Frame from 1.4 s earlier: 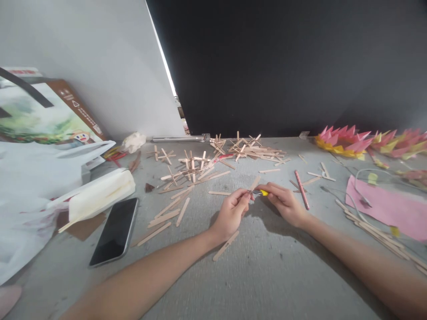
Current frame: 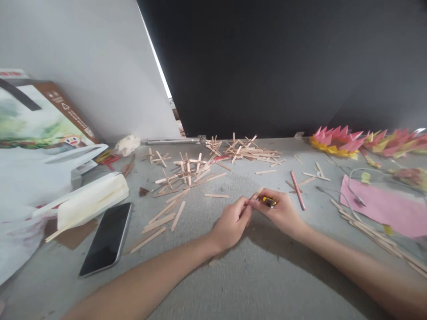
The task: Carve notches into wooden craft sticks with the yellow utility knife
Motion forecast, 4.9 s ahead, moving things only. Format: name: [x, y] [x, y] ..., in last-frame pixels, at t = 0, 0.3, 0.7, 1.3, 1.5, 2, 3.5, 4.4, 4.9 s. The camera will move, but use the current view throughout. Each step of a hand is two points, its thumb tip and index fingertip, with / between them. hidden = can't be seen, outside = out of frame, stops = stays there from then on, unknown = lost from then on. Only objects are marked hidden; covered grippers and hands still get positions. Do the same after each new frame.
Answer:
yellow and black utility knife: [268, 202] [271, 199] [268, 208] [265, 205] [264, 206] [267, 207] [262, 212] [265, 214] [265, 217]
wooden craft stick: [254, 197] [254, 198] [252, 198] [253, 197] [253, 197] [249, 192] [253, 197] [239, 188] [242, 189]
left hand: [253, 205]/[251, 215] [253, 204]/[250, 215] [253, 205]/[254, 211] [252, 207]/[254, 212] [252, 209]/[253, 214] [251, 200]/[250, 209] [254, 207]/[253, 209] [244, 195]/[240, 198] [246, 195]/[240, 202]
right hand: [251, 201]/[253, 205] [256, 194]/[257, 203] [257, 202]/[255, 201] [258, 199]/[255, 202] [260, 201]/[256, 204] [257, 199]/[256, 202] [256, 204]/[254, 206] [256, 204]/[257, 210] [254, 209]/[252, 204]

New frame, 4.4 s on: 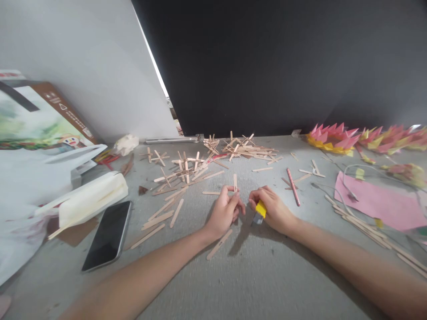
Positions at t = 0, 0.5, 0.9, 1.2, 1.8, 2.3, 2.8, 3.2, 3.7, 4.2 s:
yellow and black utility knife: [260, 211] [261, 213] [257, 211] [257, 220] [257, 229] [259, 233] [264, 204] [262, 205] [261, 203] [261, 198]
wooden craft stick: [236, 186] [239, 187] [234, 185] [235, 185] [237, 186] [233, 188] [243, 193] [249, 194] [250, 195] [245, 195]
left hand: [240, 192]/[237, 195] [242, 193]/[237, 200] [238, 194]/[236, 187] [237, 195]/[237, 188] [239, 197]/[239, 190] [243, 200]/[239, 191] [246, 204]/[243, 204] [248, 208]/[247, 209] [248, 207]/[247, 208] [245, 204]/[242, 205]
right hand: [252, 201]/[253, 207] [250, 206]/[248, 201] [249, 205]/[252, 211] [246, 209]/[255, 221] [243, 208]/[248, 222] [244, 211]/[245, 224] [251, 203]/[249, 202] [251, 203]/[248, 203] [251, 202]/[250, 204] [251, 199]/[253, 204]

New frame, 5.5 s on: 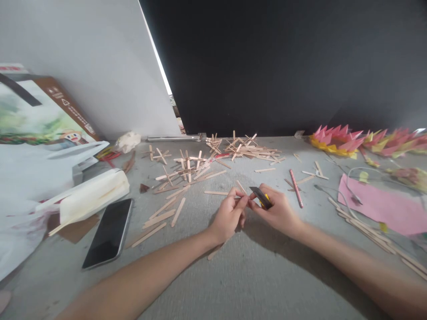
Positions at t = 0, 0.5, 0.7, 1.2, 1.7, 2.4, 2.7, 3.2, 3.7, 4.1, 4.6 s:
yellow and black utility knife: [263, 198] [273, 198] [274, 196] [259, 204] [260, 208] [261, 208] [261, 208] [260, 208] [261, 208] [260, 205] [260, 204]
wooden craft stick: [243, 190] [250, 197] [248, 192] [246, 189] [256, 201] [257, 201] [256, 201] [257, 201] [256, 202] [255, 198] [254, 199]
left hand: [247, 196]/[244, 202] [250, 200]/[251, 216] [248, 196]/[253, 207] [246, 194]/[242, 207] [252, 205]/[247, 220] [252, 206]/[252, 220] [252, 206]/[252, 220] [252, 207]/[251, 221] [254, 207]/[251, 223] [256, 205]/[250, 217] [258, 207]/[253, 219]
right hand: [252, 200]/[252, 202] [267, 193]/[261, 191] [266, 198]/[262, 186] [260, 205]/[251, 202] [263, 214]/[253, 213] [264, 213]/[256, 213] [264, 213]/[255, 214] [265, 213]/[256, 214] [266, 213]/[256, 214] [260, 206]/[256, 210] [260, 204]/[257, 208]

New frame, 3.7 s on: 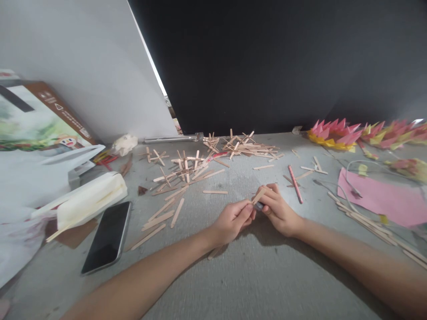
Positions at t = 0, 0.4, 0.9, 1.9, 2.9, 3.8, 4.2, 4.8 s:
yellow and black utility knife: [260, 205] [259, 202] [259, 202] [263, 197] [262, 186] [260, 200] [268, 187] [261, 196]
left hand: [252, 205]/[251, 221] [255, 203]/[250, 215] [257, 205]/[252, 217] [260, 210]/[251, 224] [258, 210]/[248, 224] [257, 206]/[255, 219] [254, 201]/[249, 210] [251, 198]/[248, 210]
right hand: [265, 210]/[256, 212] [259, 203]/[255, 207] [259, 202]/[257, 206] [260, 203]/[257, 209] [264, 202]/[252, 206] [261, 200]/[253, 204] [264, 197]/[255, 200] [262, 197]/[254, 200]

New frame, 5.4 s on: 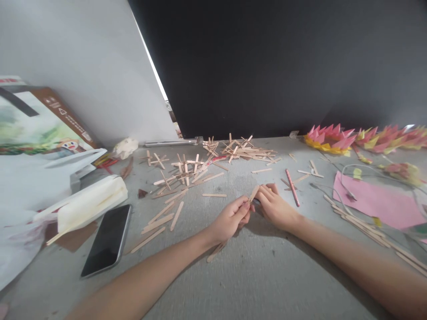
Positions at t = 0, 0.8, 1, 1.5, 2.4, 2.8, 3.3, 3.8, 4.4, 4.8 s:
left hand: [250, 201]/[252, 213] [254, 205]/[256, 213] [255, 204]/[256, 212] [254, 204]/[255, 212] [255, 204]/[251, 216] [254, 204]/[252, 217] [254, 204]/[252, 217] [254, 204]/[252, 216] [253, 204]/[253, 216] [257, 206]/[254, 219]
right hand: [260, 200]/[253, 204] [261, 201]/[254, 205] [261, 200]/[254, 205] [261, 200]/[254, 204] [265, 202]/[255, 205] [267, 203]/[256, 205] stops

